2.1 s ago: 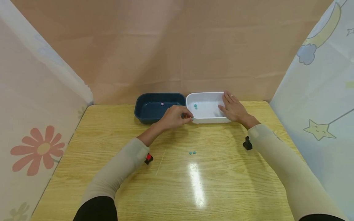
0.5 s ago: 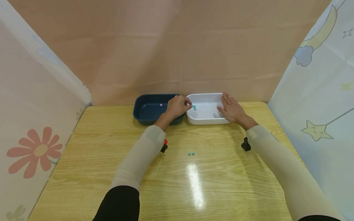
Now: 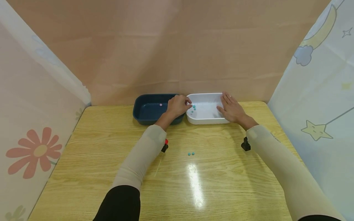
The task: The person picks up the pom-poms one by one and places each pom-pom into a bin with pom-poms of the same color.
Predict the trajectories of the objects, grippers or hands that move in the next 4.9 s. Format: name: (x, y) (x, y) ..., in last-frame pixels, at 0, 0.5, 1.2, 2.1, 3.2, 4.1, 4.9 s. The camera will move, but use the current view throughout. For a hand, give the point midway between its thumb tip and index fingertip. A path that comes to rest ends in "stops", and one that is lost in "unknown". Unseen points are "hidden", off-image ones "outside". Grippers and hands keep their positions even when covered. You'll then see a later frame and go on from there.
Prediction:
left hand: (194, 105) (194, 104) (194, 110) (194, 125) (191, 148) (192, 156) (192, 157)

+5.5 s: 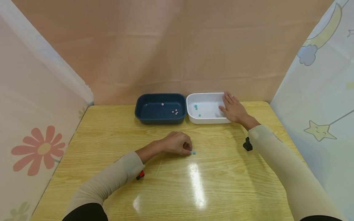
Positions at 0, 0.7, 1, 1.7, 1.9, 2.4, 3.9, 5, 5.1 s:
teal pom-pom: (191, 152) (192, 147) (192, 143) (193, 130) (194, 126) (194, 117) (193, 103) (195, 111) (195, 111)
left hand: (193, 155) (193, 148) (194, 144) (196, 131) (195, 127) (195, 117) (195, 103) stops

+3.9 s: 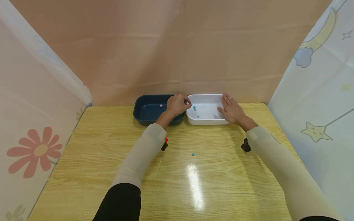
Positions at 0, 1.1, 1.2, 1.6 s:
teal pom-pom: (191, 104) (194, 112) (194, 112) hidden

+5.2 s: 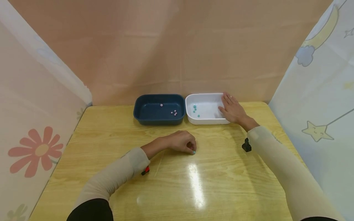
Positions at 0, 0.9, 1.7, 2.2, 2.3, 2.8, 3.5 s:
teal pom-pom: (194, 152) (196, 136) (192, 109) (192, 104) (192, 103) (193, 102) (190, 110)
left hand: (197, 154) (199, 137) (196, 110) (195, 104) stops

